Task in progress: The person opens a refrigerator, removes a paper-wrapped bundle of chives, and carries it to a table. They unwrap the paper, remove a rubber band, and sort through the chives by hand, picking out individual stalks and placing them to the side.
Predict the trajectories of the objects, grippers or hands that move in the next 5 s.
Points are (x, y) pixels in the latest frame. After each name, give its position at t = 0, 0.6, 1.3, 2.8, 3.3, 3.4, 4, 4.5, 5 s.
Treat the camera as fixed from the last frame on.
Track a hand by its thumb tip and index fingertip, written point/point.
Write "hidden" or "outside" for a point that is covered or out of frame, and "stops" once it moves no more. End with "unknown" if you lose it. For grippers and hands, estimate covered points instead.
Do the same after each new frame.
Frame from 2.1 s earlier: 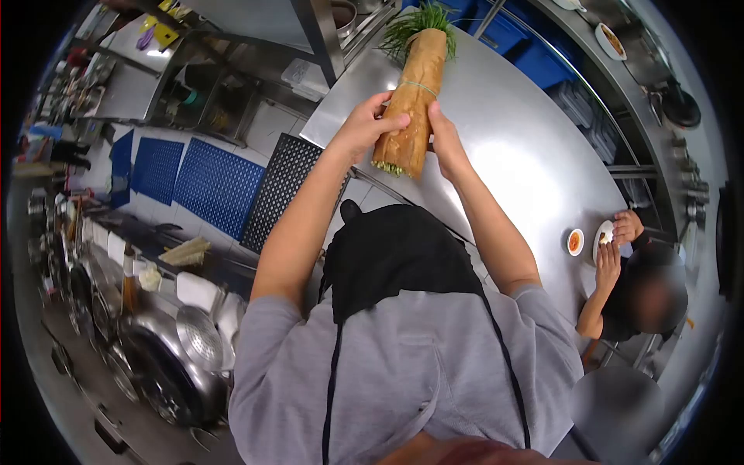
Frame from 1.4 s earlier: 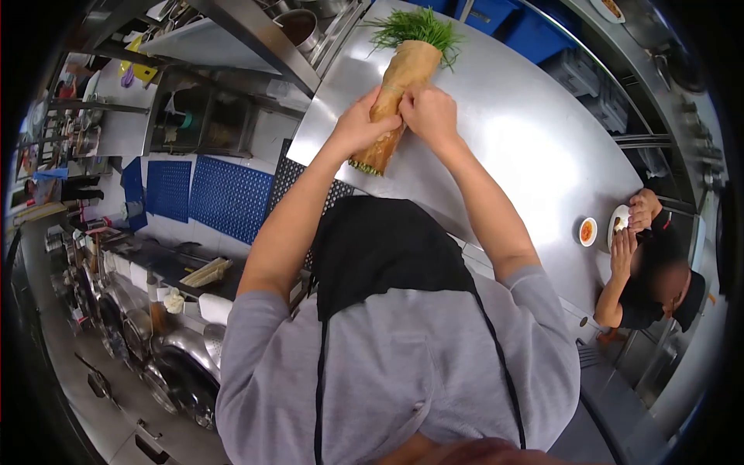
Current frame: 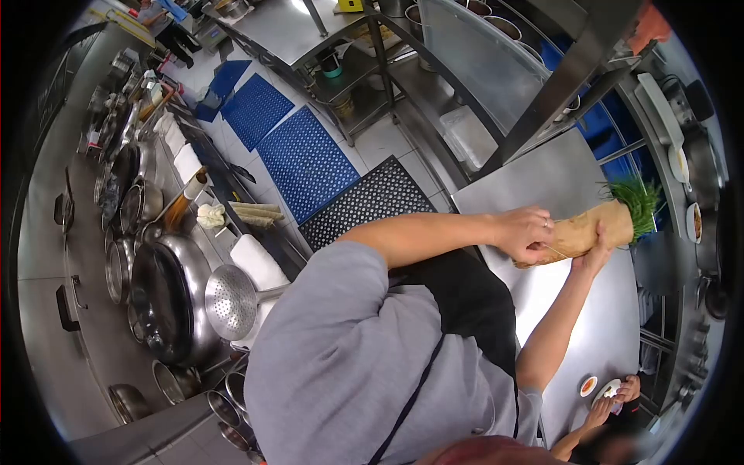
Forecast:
bunch of green chives: (587, 230) (597, 257) (597, 240) (574, 220) (565, 222) (565, 219) (567, 233) (570, 232) (568, 239)
brown wrapping paper: (579, 234) (593, 262) (589, 238) (567, 217) (557, 219) (558, 214) (557, 233) (568, 240) (570, 255)
green rubber band: (557, 250) hidden hidden hidden hidden hidden hidden (542, 188) (542, 188)
left hand: (538, 253)/(537, 245) (531, 299)/(569, 273) (539, 251)/(570, 256) (536, 241)/(538, 236) (558, 177)/(555, 174) (553, 169)/(553, 168) (539, 191)/(544, 185) (553, 238)/(555, 211) (553, 244)/(555, 210)
right hand: (600, 222)/(609, 219) (627, 246)/(618, 226) (618, 237)/(625, 240) (543, 239)/(542, 234) (560, 210)/(580, 216) (552, 201)/(580, 211) (555, 226)/(580, 235) (570, 251)/(589, 259) (547, 265)/(561, 256)

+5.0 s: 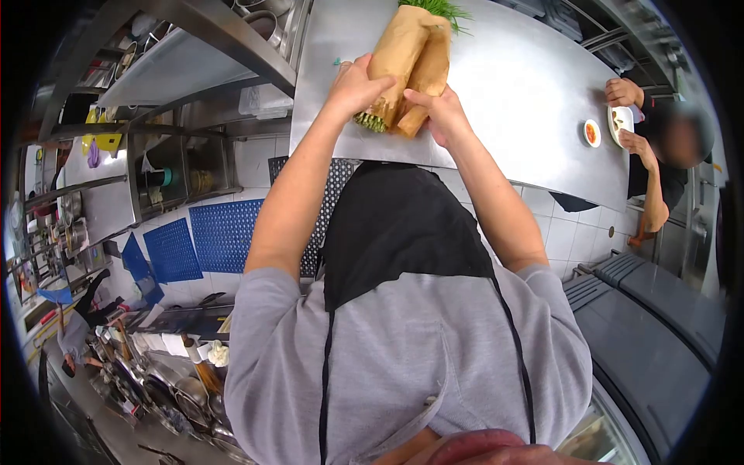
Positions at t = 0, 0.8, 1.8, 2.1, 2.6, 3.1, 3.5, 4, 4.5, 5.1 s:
bunch of green chives: (399, 60) (407, 58) (388, 58) (388, 60) (400, 59) (450, 60) (437, 53) (437, 53) (437, 53) (448, 61)
brown wrapping paper: (416, 70) (454, 71) (454, 69) (452, 66) (461, 76) (506, 78) (506, 73) (506, 73) (506, 73) (514, 83)
green rubber band: (337, 62) (337, 62) (337, 62) (337, 62) (337, 62) (337, 62) (352, 70) (379, 86) hidden hidden
left hand: (394, 80)/(366, 55) (394, 79)/(371, 57) (327, 72)/(315, 58) (354, 70)/(340, 58) (364, 64)/(359, 55) (423, 60)/(417, 56) (338, 59)/(333, 54) (383, 87)/(382, 86) (378, 104)/(377, 103) (389, 88)/(384, 73)
right hand: (411, 100)/(419, 77) (466, 101)/(466, 85) (432, 89)/(440, 82) (445, 87)/(461, 74) (498, 93)/(503, 92) (541, 98)/(547, 94) (489, 88)/(493, 79) (389, 90)/(388, 87) (388, 103)/(388, 106) (525, 133)/(526, 132)

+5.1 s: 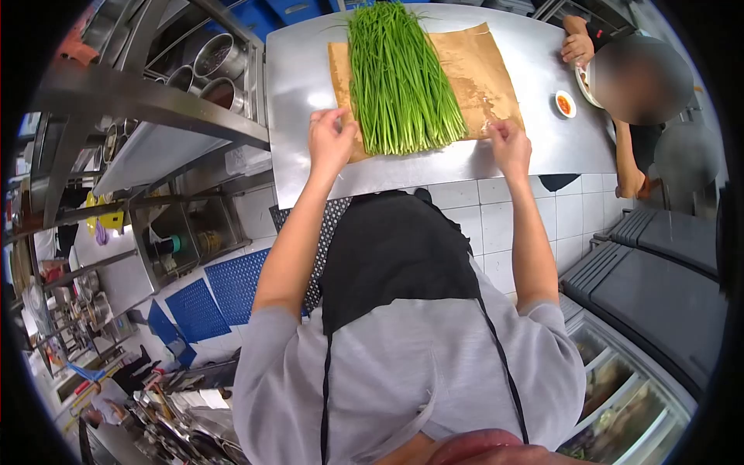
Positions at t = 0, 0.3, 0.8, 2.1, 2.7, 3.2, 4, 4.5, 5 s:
bunch of green chives: (399, 81) (400, 83) (397, 85) (425, 78) (413, 78) stops
brown wrapping paper: (465, 84) (463, 84) (464, 82) (483, 78) stops
single chive stalk: hidden hidden hidden hidden hidden (362, 135) (431, 107) (435, 158) (390, 122)
left hand: (352, 124)/(343, 111) (349, 117)/(342, 100) (359, 110)/(333, 92) (409, 98)/(395, 72) (355, 145)/(351, 122) (390, 142)/(397, 139) (394, 68)/(394, 72) (319, 45)/(317, 52) (416, 101)/(425, 117)
right hand: (493, 128)/(494, 127) (493, 116)/(494, 113) (421, 125)/(435, 103) (453, 112)/(463, 97) (416, 128)/(424, 127) (426, 123)/(427, 119) (470, 174)/(469, 170) (477, 197)/(478, 196) (438, 135)/(438, 137)

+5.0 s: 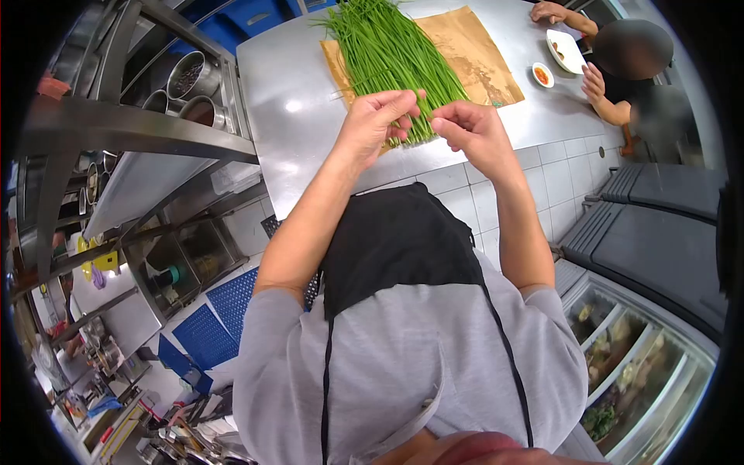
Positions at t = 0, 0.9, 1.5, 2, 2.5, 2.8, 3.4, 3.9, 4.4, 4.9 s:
single chive stalk: (418, 114) (402, 107) (447, 136) (410, 103) (267, 54) (288, 92) (296, 97) stops
left hand: (409, 92)/(419, 106) (397, 90)/(401, 97) (281, 46)/(277, 53) (398, 86)/(407, 91) (271, 25)/(268, 39) (285, 118)/(279, 122) (325, 106)/(313, 99) (441, 94)/(436, 96) (411, 90)/(411, 91) (415, 85)/(413, 82)
right hand: (435, 123)/(435, 124) (417, 127)/(416, 136) (481, 161)/(483, 169) (415, 118)/(419, 127) (438, 146)/(450, 159) (449, 120)/(459, 127) (447, 96)/(454, 96) (449, 106)/(451, 110) (450, 92)/(454, 87) (427, 110)/(430, 102)

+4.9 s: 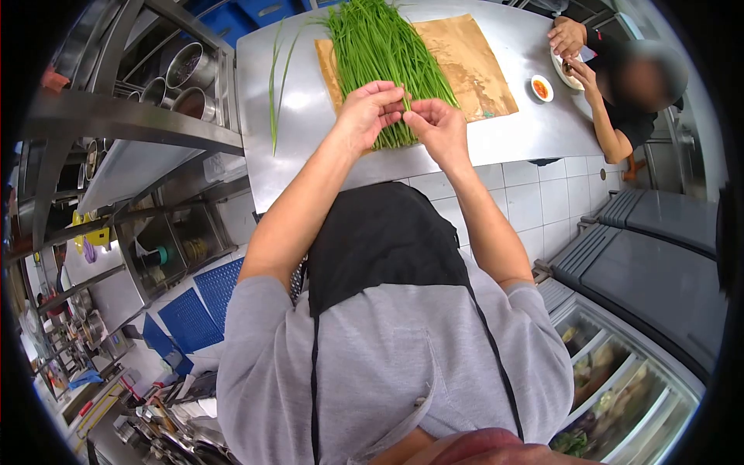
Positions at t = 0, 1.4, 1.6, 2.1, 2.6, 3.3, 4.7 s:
single chive stalk: (406, 100) (410, 90) (408, 93) (399, 87) (404, 87) (401, 89) (367, 86)
left hand: (397, 89)/(397, 86) (402, 75)/(408, 79) (396, 74)/(397, 79) (386, 73)/(385, 76) (397, 64)/(400, 68) (325, 48)/(322, 55) (382, 96)/(383, 102)
right hand: (408, 115)/(413, 107) (413, 99)/(415, 108) (422, 96)/(427, 106) (417, 93)/(425, 100) (425, 125)/(425, 136) (449, 143)/(447, 147) (416, 107)/(412, 111)

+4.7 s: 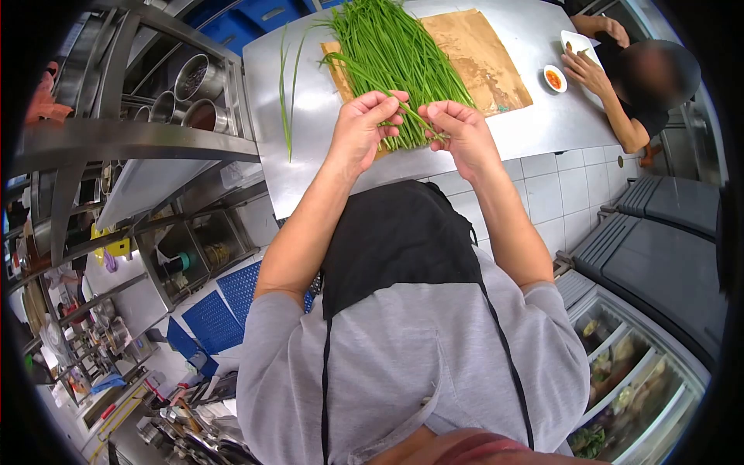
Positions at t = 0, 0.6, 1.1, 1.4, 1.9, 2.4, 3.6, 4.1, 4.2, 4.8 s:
single chive stalk: (285, 102) (285, 102) (285, 102) (285, 102) (285, 102) (276, 89) (271, 118) (271, 118) (271, 118) (267, 103)
single chive stalk: (378, 91) (329, 91) (345, 85) (366, 92) (395, 98) (403, 28) (273, 111) (273, 111) (273, 111) (269, 96)
thin wilted chive leaf: hidden (420, 77) (416, 91) (416, 91) (416, 91) (416, 91) (383, 105) (374, 104) (374, 105) (365, 112)
left hand: (394, 99)/(396, 104) (348, 88)/(350, 95) (373, 99)/(376, 101) (356, 81)/(360, 83) (306, 55)/(307, 58) (282, 109)/(276, 117) (270, 159)/(262, 148) (350, 127)/(344, 110) (319, 117)/(310, 106) (268, 139)/(261, 127)
right hand: (429, 108)/(425, 112) (464, 84)/(465, 83) (400, 113)/(401, 113) (422, 134)/(423, 145) (473, 152)/(470, 162) (444, 61)/(433, 66) (320, 121)/(324, 123) (416, 85)/(420, 88) (433, 93)/(436, 85) (390, 109)/(383, 105)

